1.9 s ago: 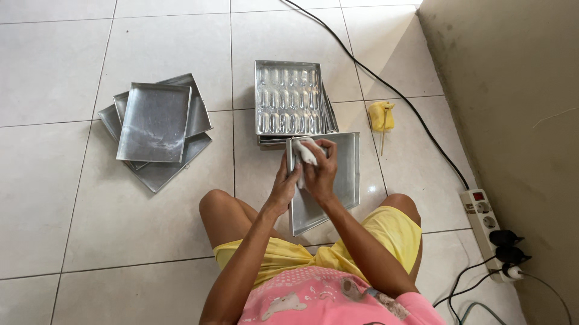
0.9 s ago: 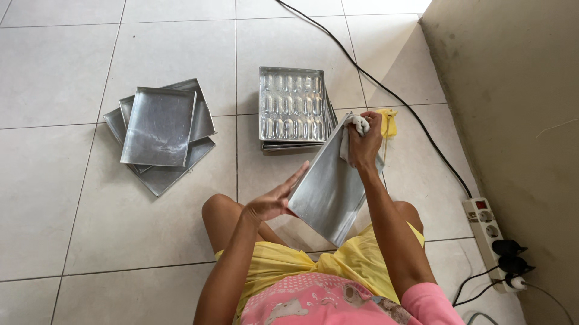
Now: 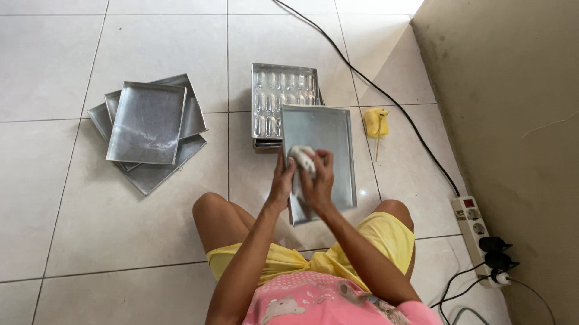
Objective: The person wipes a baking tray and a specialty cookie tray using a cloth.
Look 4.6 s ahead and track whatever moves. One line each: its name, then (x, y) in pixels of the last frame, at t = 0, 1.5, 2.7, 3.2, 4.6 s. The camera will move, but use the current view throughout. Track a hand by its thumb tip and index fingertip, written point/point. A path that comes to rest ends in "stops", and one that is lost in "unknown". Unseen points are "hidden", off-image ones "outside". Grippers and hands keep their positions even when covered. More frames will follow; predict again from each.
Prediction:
plain rectangular metal baking tray: (319, 162) (319, 184) (317, 181) (306, 164) (310, 178)
white wiping cloth: (303, 162) (333, 139) (308, 143) (301, 166) (345, 132)
left hand: (292, 154)/(285, 139) (305, 187)/(294, 163) (291, 192)/(288, 168) (275, 149)/(281, 149) (278, 193)/(281, 185)
right hand: (303, 164)/(303, 153) (332, 138)/(339, 129) (305, 141)/(314, 126) (298, 165)/(300, 156) (343, 125)/(360, 116)

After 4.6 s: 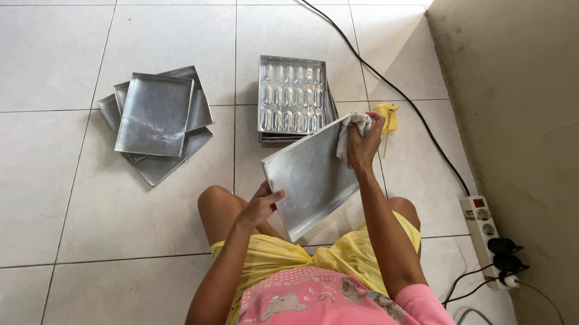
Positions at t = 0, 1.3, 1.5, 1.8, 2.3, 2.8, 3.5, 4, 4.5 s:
plain rectangular metal baking tray: (316, 176) (331, 180) (324, 170) (324, 178) (311, 164) (314, 164) (325, 175) (327, 176) (320, 169)
white wiping cloth: (353, 130) (318, 133) (300, 160) (306, 150) (298, 165) (305, 176) (323, 137) (315, 135) (340, 134)
left hand: (284, 190)/(286, 181) (302, 150)/(303, 137) (293, 138)/(290, 131) (299, 146)/(295, 133) (288, 142)/(281, 127) (293, 141)/(284, 123) (301, 166)/(290, 145) (303, 154)/(309, 142) (294, 147)/(284, 138)
right hand: (351, 122)/(368, 114) (315, 135)/(317, 123) (299, 166)/(299, 152) (305, 158)/(304, 140) (299, 169)/(297, 163) (306, 177)/(305, 172) (317, 137)/(326, 133) (309, 130)/(322, 128) (337, 131)/(345, 127)

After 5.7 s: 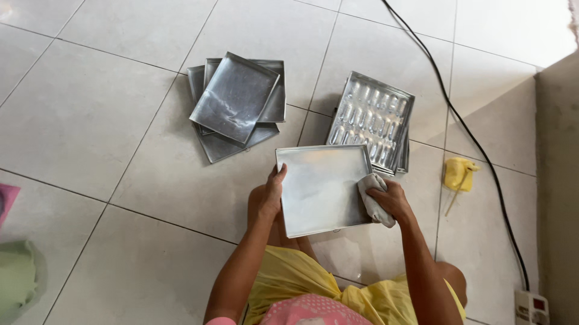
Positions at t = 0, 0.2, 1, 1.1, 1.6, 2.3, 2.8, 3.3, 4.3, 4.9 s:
plain rectangular metal baking tray: (326, 190) (313, 176) (261, 112) (222, 120) stops
white wiping cloth: (375, 198) (362, 181) (330, 115) (347, 118) (362, 148) (334, 157) (325, 156) (317, 164) (327, 162) (354, 183)
metal cookie tray with oblong moulds: (371, 122) (371, 122) (371, 122) (371, 122) (337, 92) (319, 96) (313, 84) (306, 82) (319, 76) (320, 125)
left hand: (296, 158)/(286, 157) (286, 155)/(275, 146) (229, 105)/(218, 83) (236, 108)/(235, 90) (295, 108)/(292, 105) (275, 100)/(270, 97) (296, 80)/(288, 61) (301, 86)/(282, 50) (314, 95)/(278, 46) (296, 142)/(287, 117)
right hand: (365, 191)/(370, 186) (351, 175)/(358, 173) (323, 107)/(329, 103) (339, 109)/(345, 107) (357, 140)/(364, 135) (332, 144)/(335, 146) (326, 140)/(329, 145) (317, 145)/(319, 151) (327, 143)/(329, 145) (352, 164)/(356, 163)

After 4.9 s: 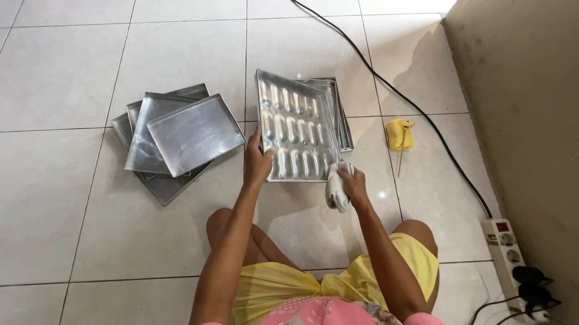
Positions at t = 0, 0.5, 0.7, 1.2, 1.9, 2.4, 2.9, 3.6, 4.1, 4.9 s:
white wiping cloth: (338, 187) (355, 237) (360, 234) (367, 235) (322, 215) (328, 180) (333, 218) (320, 211) (323, 220) (331, 210)
metal cookie tray with oblong moulds: (296, 131) (310, 195) (310, 197) (310, 216) (307, 203) stops
left hand: (271, 152)/(258, 124) (279, 214)/(268, 198) (281, 217)/(269, 202) (281, 229)/(270, 215) (297, 229)/(287, 199) (300, 249)/(295, 202) stops
right hand: (335, 167)/(339, 165) (353, 222)/(358, 209) (359, 220)/(366, 206) (358, 222)/(361, 214) (318, 230)/(325, 212) (328, 192)/(334, 177) (334, 233)/(336, 214) (324, 226)/(322, 208) (318, 236)/(328, 215) (328, 224)/(336, 206)

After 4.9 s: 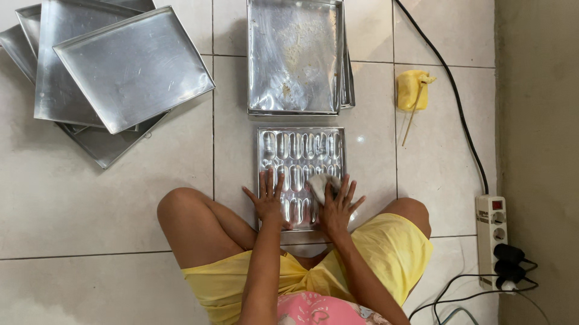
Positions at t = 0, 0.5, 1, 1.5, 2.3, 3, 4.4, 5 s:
white wiping cloth: (322, 187) (312, 191) (308, 148) (299, 146) (328, 140) (328, 142) (302, 172) (290, 150)
left hand: (288, 229)/(282, 176) (289, 227)/(282, 175) (283, 221)/(284, 175) (279, 212)/(284, 176) (288, 228)/(283, 176) (286, 231)/(283, 177) (289, 229)/(283, 178) (289, 224)/(282, 177)
right hand: (317, 203)/(328, 183) (307, 210)/(313, 186) (295, 162)/(311, 142) (296, 162)/(301, 141) (320, 146)/(337, 134) (323, 149)/(339, 137) (293, 188)/(297, 169) (283, 162)/(287, 146)

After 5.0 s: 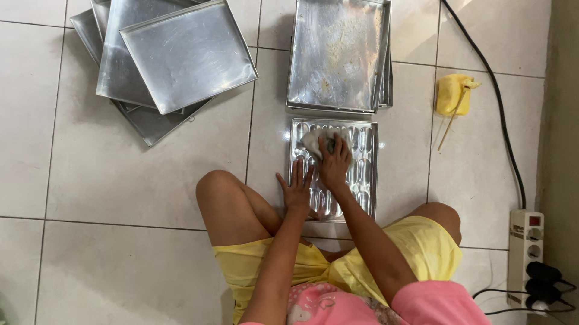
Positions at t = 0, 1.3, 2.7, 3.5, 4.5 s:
white wiping cloth: (321, 142) (318, 141) (314, 174) (327, 200) (320, 150)
left hand: (314, 214)/(312, 167) (296, 191)/(293, 168) (297, 186)/(298, 170) (295, 185)/(295, 172) (293, 191)/(294, 174)
right hand: (314, 153)/(319, 138) (316, 152)/(316, 138) (319, 187)/(304, 180) (328, 214)/(312, 212) (305, 166)/(302, 147)

